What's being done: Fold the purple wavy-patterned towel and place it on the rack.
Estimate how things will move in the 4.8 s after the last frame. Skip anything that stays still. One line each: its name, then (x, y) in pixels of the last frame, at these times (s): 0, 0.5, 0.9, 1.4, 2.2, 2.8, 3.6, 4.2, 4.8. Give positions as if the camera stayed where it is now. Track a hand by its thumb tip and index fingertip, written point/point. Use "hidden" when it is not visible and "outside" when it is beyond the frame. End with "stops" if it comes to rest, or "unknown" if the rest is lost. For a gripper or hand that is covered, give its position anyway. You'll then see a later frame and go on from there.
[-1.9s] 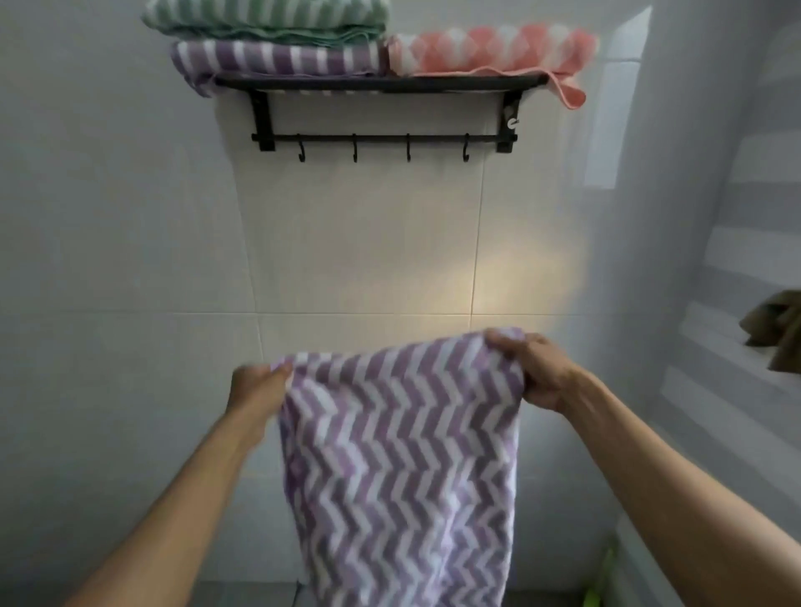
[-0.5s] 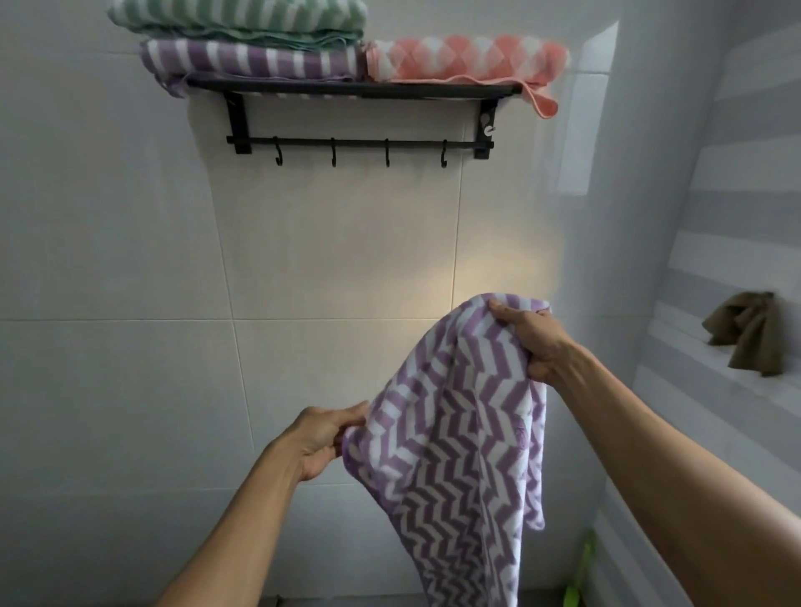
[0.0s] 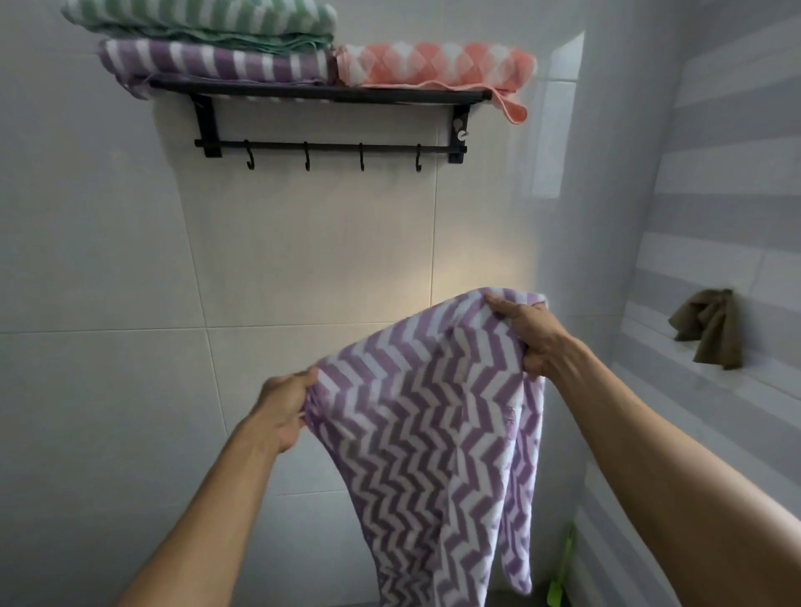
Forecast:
purple wavy-patterned towel: (438, 438) (365, 467) (348, 485) (365, 499) (353, 487) (342, 491) (326, 501) (324, 508) (341, 447)
left hand: (324, 379)/(332, 382) (249, 336)/(256, 355) (230, 348)/(228, 363) (250, 374)/(230, 362) (227, 359)/(205, 368) (247, 396)/(224, 383) (211, 403)/(203, 380) (183, 387)/(187, 400) (241, 350)/(236, 327)
right hand: (478, 300)/(486, 310) (478, 341)/(472, 362) (442, 363)/(441, 378) (442, 364)/(455, 376) (437, 324)/(454, 331) (444, 372)/(435, 349) (433, 375)/(432, 363) (434, 381)/(443, 378) (440, 375)/(438, 347)

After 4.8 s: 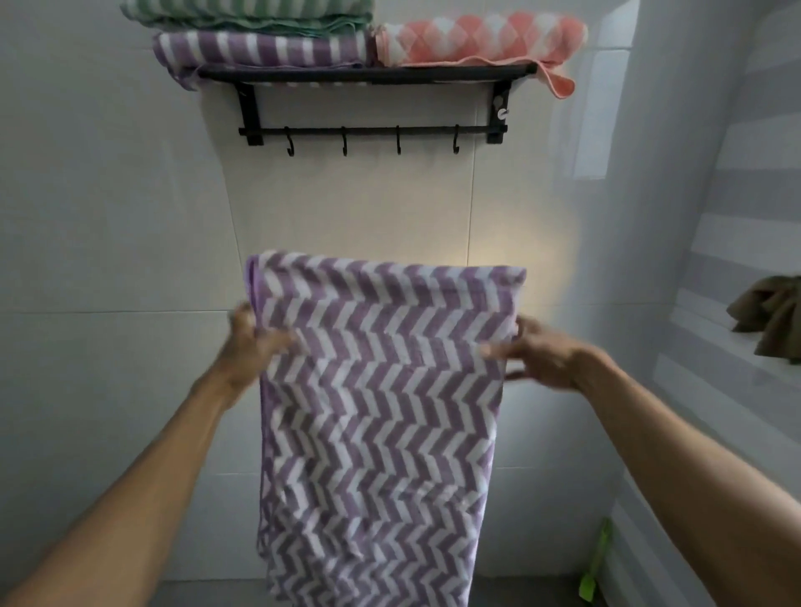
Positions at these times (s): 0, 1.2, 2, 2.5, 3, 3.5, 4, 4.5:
purple wavy-patterned towel: (379, 426) (387, 444) (384, 468) (377, 453) (368, 441) (365, 477) (355, 291) (359, 358)
left hand: (285, 331)/(280, 308) (290, 350)/(267, 340) (293, 403)/(295, 364) (287, 380)/(275, 385) (282, 367)/(276, 386) (292, 437)/(287, 412) (171, 210)/(175, 198) (210, 314)/(215, 325)
right hand: (478, 359)/(475, 332) (481, 355)/(482, 366) (482, 382)/(478, 363) (477, 385)/(478, 383) (472, 389)/(459, 404) (461, 433)/(450, 431) (489, 271)/(495, 265) (494, 318)/(486, 310)

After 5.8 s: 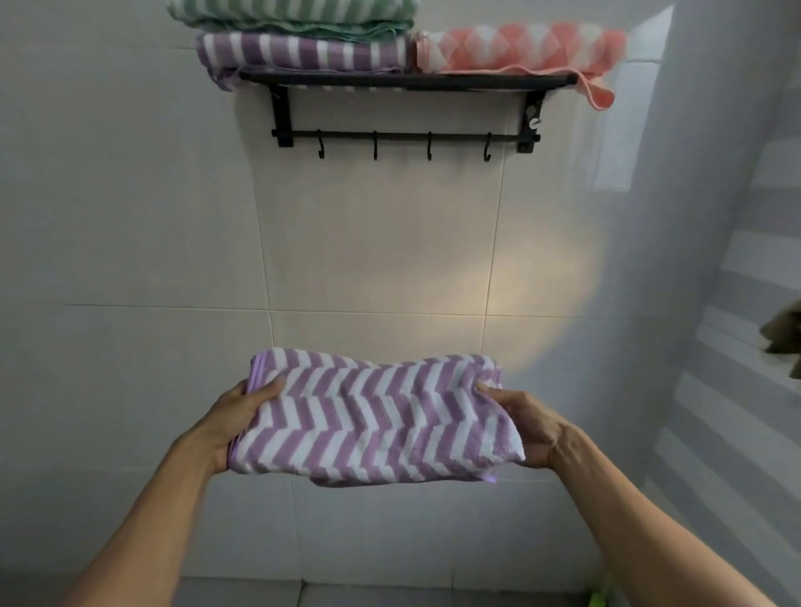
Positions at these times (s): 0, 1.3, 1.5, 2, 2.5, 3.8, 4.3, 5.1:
purple wavy-patterned towel: (373, 418) (564, 361) (633, 337) (630, 219) (584, 15) (541, 11) (533, 9) (533, 9)
left hand: (285, 383)/(283, 387) (431, 336)/(407, 327) (466, 310)/(446, 297) (456, 205)/(443, 196) (437, 17)/(420, 11) outside/(433, 10) outside outside
right hand: (475, 381)/(457, 400) (688, 380)/(665, 379) (765, 346)/(743, 350) (744, 207)/(723, 226) outside/(690, 35) (622, 5)/(605, 13) outside outside/(597, 12)

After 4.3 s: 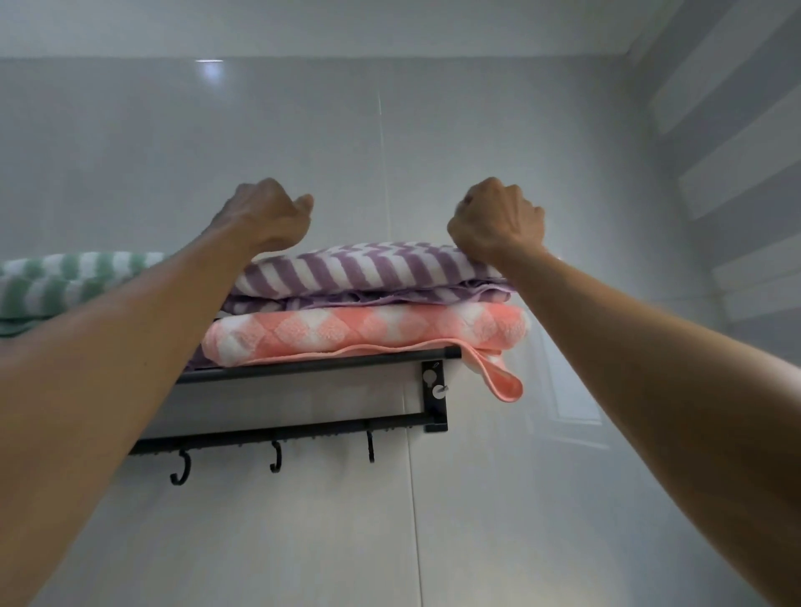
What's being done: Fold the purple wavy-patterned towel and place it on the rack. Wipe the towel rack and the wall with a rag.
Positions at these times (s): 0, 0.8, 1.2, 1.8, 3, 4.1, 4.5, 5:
left hand: (306, 194)/(278, 218) (331, 223)/(328, 255) (384, 348)/(376, 397) (717, 474)/(714, 526) outside outside outside unknown
right hand: (469, 209)/(471, 213) (452, 255)/(456, 271) (508, 367)/(504, 354) outside outside outside unknown

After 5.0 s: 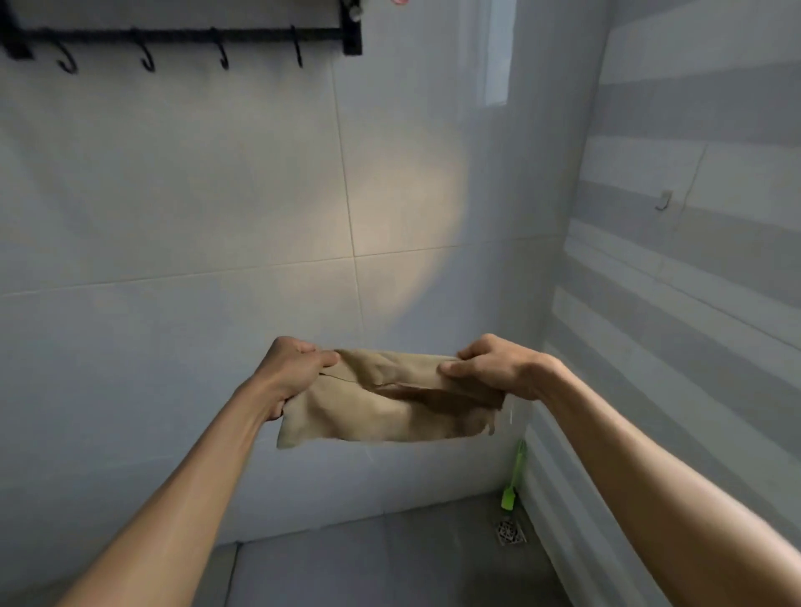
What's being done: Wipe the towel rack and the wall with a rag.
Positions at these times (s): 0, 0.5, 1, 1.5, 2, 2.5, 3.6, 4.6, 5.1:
brown rag: (388, 397) (296, 371) (234, 275) (242, 170) (272, 149) (270, 142) (308, 54) (154, 60) (69, 62)
left hand: (339, 357)/(329, 373) (259, 336)/(251, 352) (226, 239)/(232, 239) (219, 140)/(251, 154) (231, 127)/(211, 96) (249, 139)/(216, 100) (244, 134)/(214, 97) (242, 133)/(212, 98) unknown
right hand: (441, 368)/(453, 387) (309, 317)/(314, 338) (236, 245)/(242, 222) (253, 156)/(263, 139) (291, 139)/(273, 140) (296, 112)/(268, 108) outside/(287, 19) outside/(97, 17) outside

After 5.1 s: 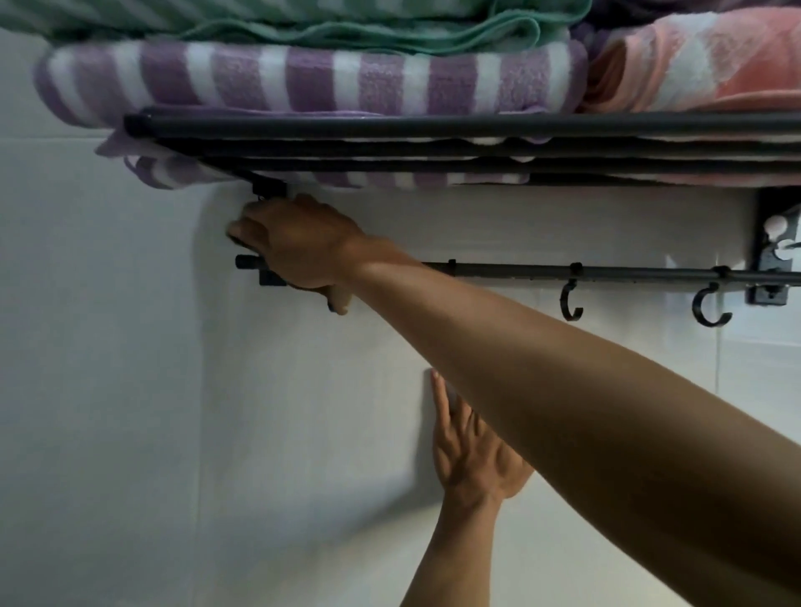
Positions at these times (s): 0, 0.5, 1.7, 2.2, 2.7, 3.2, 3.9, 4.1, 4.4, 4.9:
brown rag: (333, 297) (374, 273) (760, 290) outside outside (736, 321) (761, 332) (799, 321) (758, 314) (794, 308)
right hand: (241, 223)/(254, 245) (296, 227)/(301, 243) (631, 248)/(630, 263) outside/(800, 228) outside (772, 298)/(737, 292) (789, 305)/(783, 304) outside (773, 291)/(774, 286) (789, 270)/outside

